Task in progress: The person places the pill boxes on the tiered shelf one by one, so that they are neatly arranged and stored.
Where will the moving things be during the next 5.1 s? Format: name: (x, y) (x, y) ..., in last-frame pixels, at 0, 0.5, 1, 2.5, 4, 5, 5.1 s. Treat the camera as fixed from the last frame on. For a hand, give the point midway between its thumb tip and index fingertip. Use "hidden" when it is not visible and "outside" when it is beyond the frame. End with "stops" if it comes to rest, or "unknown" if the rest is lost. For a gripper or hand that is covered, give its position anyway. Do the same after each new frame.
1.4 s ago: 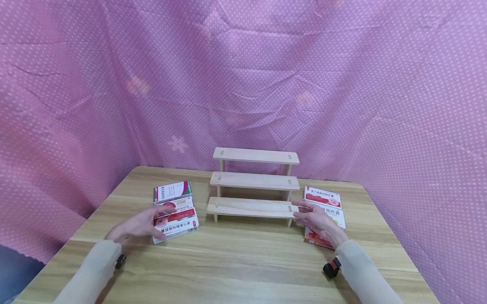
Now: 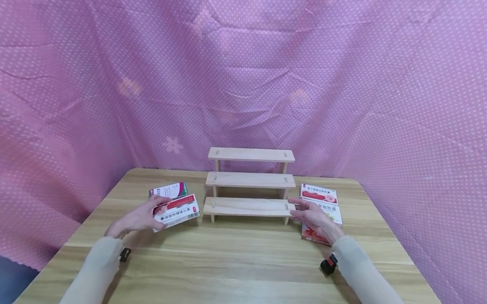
red and white pill box: (177, 211) (181, 195) (193, 179) (245, 153) (266, 151) stops
left hand: (165, 214) (170, 199) (182, 184) (230, 157) (254, 152) stops

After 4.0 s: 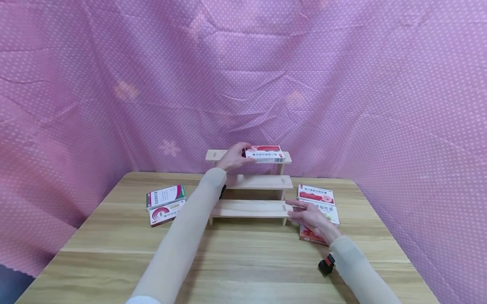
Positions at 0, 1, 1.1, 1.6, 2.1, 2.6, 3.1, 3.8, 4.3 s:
left hand: (251, 154) (252, 153) (251, 153) (250, 152) (248, 151) (242, 152) (231, 158) (205, 175) (184, 190)

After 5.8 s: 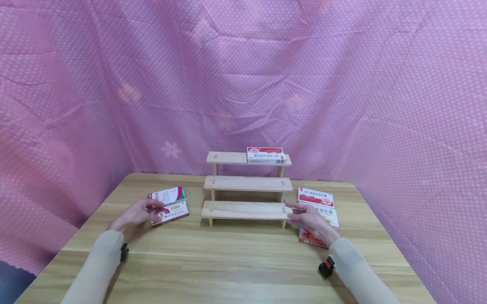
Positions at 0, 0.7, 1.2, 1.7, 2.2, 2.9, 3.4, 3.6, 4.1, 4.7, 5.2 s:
white pill box with maroon arcs: (170, 214) (171, 216) (171, 217) (173, 207) (174, 195) (181, 182) (188, 172) (190, 169) (201, 163) (211, 158) (219, 155)
left hand: (161, 213) (162, 217) (162, 220) (163, 211) (164, 201) (171, 188) (176, 179) (179, 176) (191, 170) (200, 165) (208, 161)

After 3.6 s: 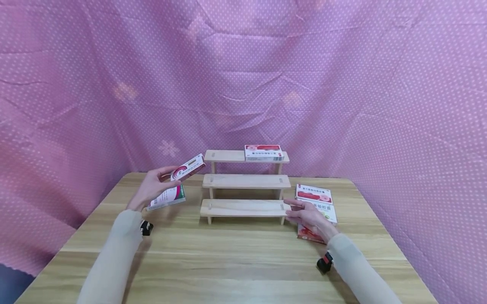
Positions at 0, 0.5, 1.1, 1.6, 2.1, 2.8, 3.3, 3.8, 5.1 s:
white pill box with maroon arcs: (187, 168) (199, 161) (208, 157) (217, 153) (224, 154) (227, 154) stops
left hand: (176, 175) (188, 169) (198, 164) (206, 159) (214, 159) (216, 155) (218, 155) (218, 156) (208, 152)

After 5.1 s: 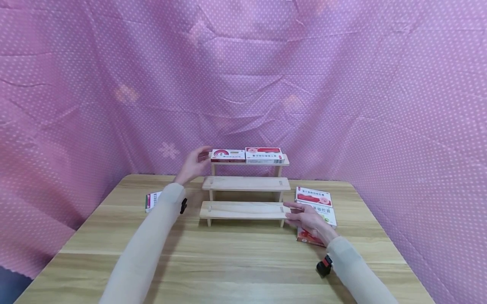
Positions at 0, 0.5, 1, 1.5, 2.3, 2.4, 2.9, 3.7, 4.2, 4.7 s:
white, magenta and green pill box: (154, 200) (154, 200) (154, 200) (154, 200) (154, 200) (154, 200) (154, 200) (165, 195) stops
left hand: (209, 154) (205, 155) (201, 166) (184, 178) (163, 190) (162, 190) (159, 193) (159, 197) (156, 201) (158, 201)

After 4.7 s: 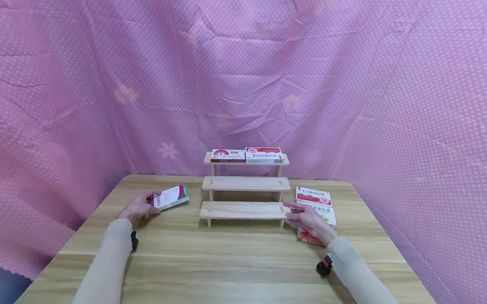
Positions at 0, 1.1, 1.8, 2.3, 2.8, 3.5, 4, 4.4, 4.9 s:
white, magenta and green pill box: (170, 198) (180, 183) (188, 180) (199, 180) (209, 181) (220, 181) (227, 181) stops
left hand: (158, 202) (166, 190) (174, 188) (184, 188) (194, 188) (204, 184) (210, 182) (210, 177) (210, 177)

